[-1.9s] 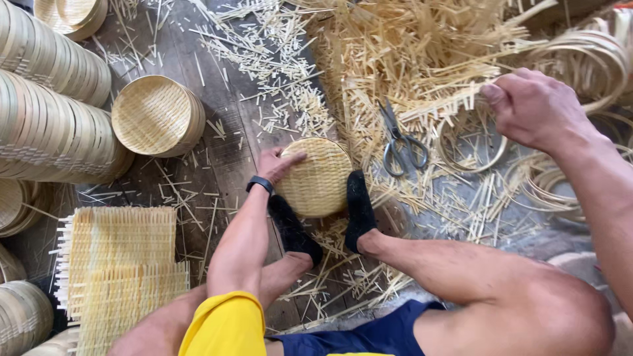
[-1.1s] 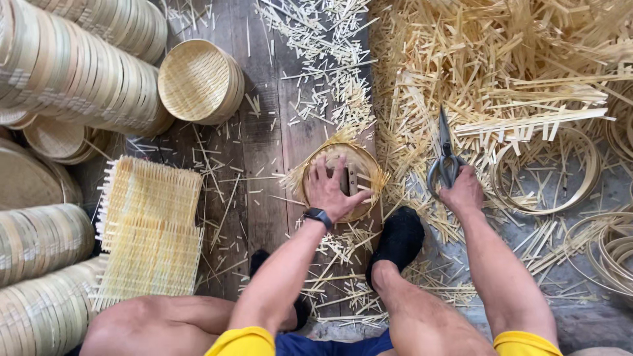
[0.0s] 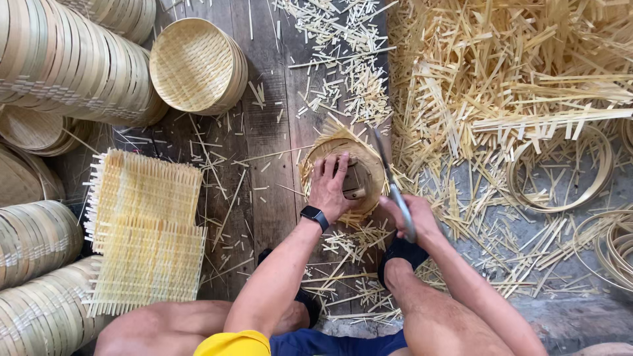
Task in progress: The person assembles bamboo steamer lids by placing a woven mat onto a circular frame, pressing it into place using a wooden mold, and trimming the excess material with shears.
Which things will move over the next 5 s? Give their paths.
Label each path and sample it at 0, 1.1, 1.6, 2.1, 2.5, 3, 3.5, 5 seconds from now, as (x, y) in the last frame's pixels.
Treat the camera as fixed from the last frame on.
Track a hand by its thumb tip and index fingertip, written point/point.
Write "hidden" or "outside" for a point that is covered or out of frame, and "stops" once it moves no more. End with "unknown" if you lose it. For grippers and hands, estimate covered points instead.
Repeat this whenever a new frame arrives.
metal shears: (393, 185) (420, 166) (416, 162) (407, 157) (404, 156) (402, 158) (399, 157) (412, 171)
round wooden mold: (346, 178) (358, 178) (356, 176) (361, 179) (358, 181) (354, 179) stops
round woven bamboo lid: (343, 178) (359, 178) (358, 175) (363, 178) (360, 179) (356, 179) (359, 181) (354, 184)
left hand: (358, 202)/(349, 154) (362, 207)/(370, 156) (383, 191)/(365, 151) (376, 203)/(382, 161) (364, 207)/(384, 175) (374, 183)/(325, 155) (373, 197)/(347, 147) (380, 190)/(347, 158)
right hand: (383, 202)/(391, 215) (436, 169)/(450, 166) (427, 175)/(450, 162) (419, 168)/(443, 158) (422, 165)/(440, 159) (416, 179)/(436, 158) (414, 173)/(433, 160) (420, 181)/(440, 176)

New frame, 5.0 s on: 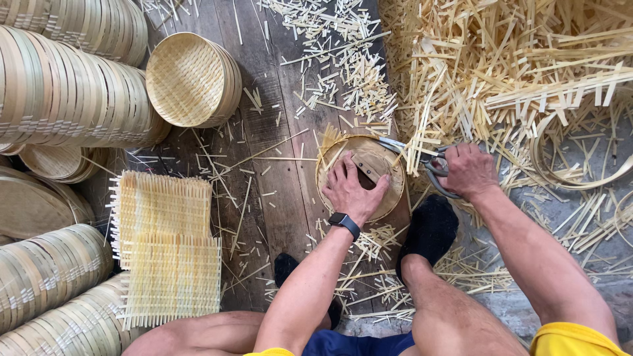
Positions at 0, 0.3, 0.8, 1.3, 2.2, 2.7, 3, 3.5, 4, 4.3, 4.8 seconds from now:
metal shears: (422, 156) (420, 152) (420, 150) (413, 145) (469, 121) stops
round wooden mold: (362, 176) (359, 176) (361, 176) (363, 179) (369, 185) (369, 185) (369, 187) (367, 173) (367, 174) (371, 166) (416, 169)
round woven bamboo lid: (360, 178) (359, 177) (360, 177) (363, 180) (374, 181) (373, 182) (369, 186) (368, 175) (368, 175) (360, 205) (351, 166)
left hand: (387, 181)/(350, 152) (385, 189)/(357, 150) (379, 199)/(375, 159) (377, 200)/(385, 178) (362, 140)/(353, 137) (354, 136)/(350, 138) (333, 176)/(327, 173) (330, 186)/(337, 186) (344, 197)/(347, 198) (344, 190)/(341, 174) (303, 160)/(320, 168)
right hand: (432, 166)/(454, 158) (436, 159)/(454, 156) (439, 155)/(454, 146) (429, 157)/(448, 141) (407, 168)/(413, 165) (408, 169)/(414, 168) (409, 187)/(412, 186) (407, 189)/(405, 192) (405, 188)/(409, 195) (382, 193)/(414, 154) (440, 172)/(422, 167)

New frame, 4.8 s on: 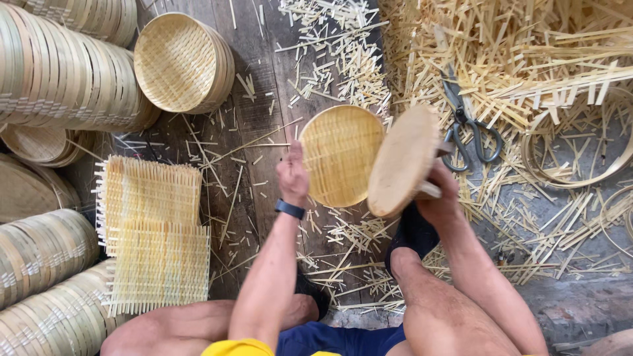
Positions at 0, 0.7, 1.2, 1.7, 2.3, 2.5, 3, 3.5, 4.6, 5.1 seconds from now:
round wooden mold: (405, 161) (393, 203) (404, 193) (412, 192) (406, 191) (395, 187) (345, 167) (346, 160) hidden hidden
round woven bamboo lid: (341, 156) (316, 142) (172, 57) (173, 63) (175, 65) (179, 69) stops
square woven bamboo mat: (158, 266) (158, 266) (158, 266) (158, 266) (158, 266) (158, 266) (158, 266) (168, 268) (352, 172) (351, 170)
left hand: (294, 149)/(310, 158) (344, 177)/(347, 162) (195, 105)/(202, 94) (194, 106)/(200, 95) (197, 107)/(201, 93) (228, 114)/(220, 98) (298, 160)/(299, 154) (214, 245)/(166, 237) (326, 191)/(291, 166) (304, 182)/(297, 175)
right hand: (430, 165)/(412, 159) (415, 210)/(406, 190) (420, 208)/(422, 192) (444, 190)/(426, 181) (416, 210)/(423, 192) (409, 206)/(410, 186) (388, 156)/(377, 155) (389, 169)/(380, 169) (391, 176)/(395, 165) (392, 175)/(397, 167)

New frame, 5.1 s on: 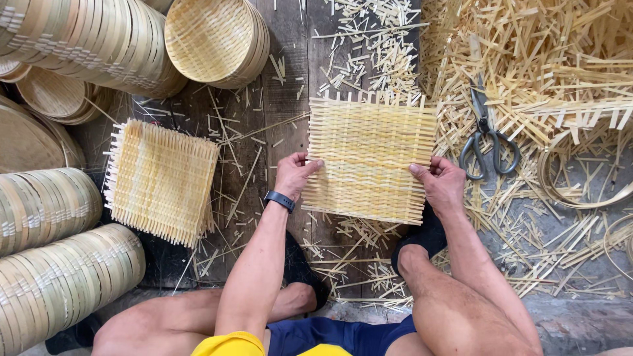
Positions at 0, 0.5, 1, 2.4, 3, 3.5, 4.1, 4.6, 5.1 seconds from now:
square woven bamboo mat: (369, 159) (370, 158) (371, 159) (371, 158) (371, 156) (376, 157) (381, 181) stops
bamboo hoop: (590, 161) (590, 161) (590, 161) (590, 161) (590, 161) (632, 165) outside outside outside
left hand: (321, 163)/(314, 156) (336, 168)/(314, 154) (324, 163)/(306, 143) (329, 164)/(317, 155) (356, 209)/(376, 167) (372, 204)/(380, 160) outside outside outside
right hand: (412, 167)/(417, 160) (413, 166)/(419, 160) (414, 166)/(421, 161) (415, 165)/(423, 160) (415, 165)/(423, 159) (534, 184)/(553, 183) (567, 233)/(572, 236) outside outside

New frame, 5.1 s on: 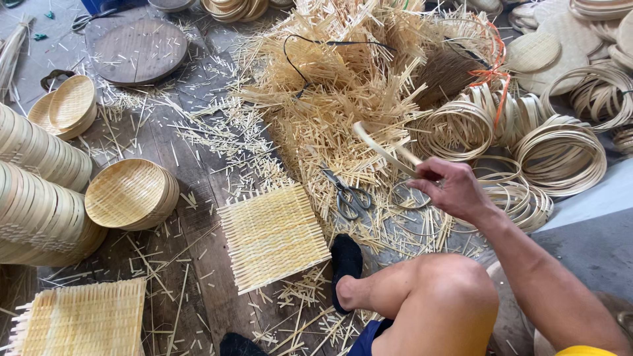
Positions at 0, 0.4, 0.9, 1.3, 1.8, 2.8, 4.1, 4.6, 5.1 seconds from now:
bamboo hoop: (394, 153) (297, 217) (261, 255) (280, 291) (297, 277) (251, 238) (252, 223) stops
left hand: outside/(510, 345) outside/(308, 313) (243, 229)/(255, 232) (236, 219)/(269, 248) (238, 211)/(255, 243) (204, 217)/(207, 235) (227, 243)/(222, 237) (229, 243)/(222, 240) (230, 244)/(224, 242)
right hand: (410, 185)/(416, 175) (347, 199)/(344, 188) (278, 226)/(271, 203) (264, 249)/(265, 238) (262, 236)/(268, 232) (292, 180)/(308, 198) (292, 212)/(294, 207) stops

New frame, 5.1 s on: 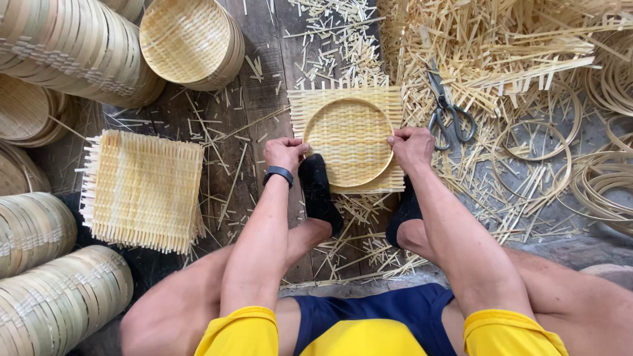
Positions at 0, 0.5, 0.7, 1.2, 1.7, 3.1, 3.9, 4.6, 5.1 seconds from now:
metal shears: (443, 105) (443, 105) (443, 105) (443, 105) (443, 105) (443, 105) (443, 105) (443, 105) (423, 114)
square woven bamboo mat: (347, 139) (347, 139) (347, 139) (345, 127) (347, 137) (334, 154) (336, 158) (332, 149) (317, 154)
bamboo hoop: (348, 142) (345, 140) (344, 145) (347, 134) (346, 133) (339, 141) (337, 147) (335, 144) (325, 150)
left hand: (305, 147)/(299, 142) (303, 145)/(297, 140) (303, 148)/(296, 144) (339, 102)/(334, 88) (338, 90)/(336, 92) (336, 90)/(328, 103) (293, 125)/(292, 136) (342, 124)/(331, 101) (312, 186)/(317, 177)
right hand: (390, 138)/(395, 132) (388, 138)/(395, 132) (387, 140)/(394, 134) (328, 182)/(322, 138) (338, 138)/(335, 120) (357, 88)/(355, 111) (296, 109)/(314, 110) (460, 88)/(476, 98) (426, 153)/(438, 139)

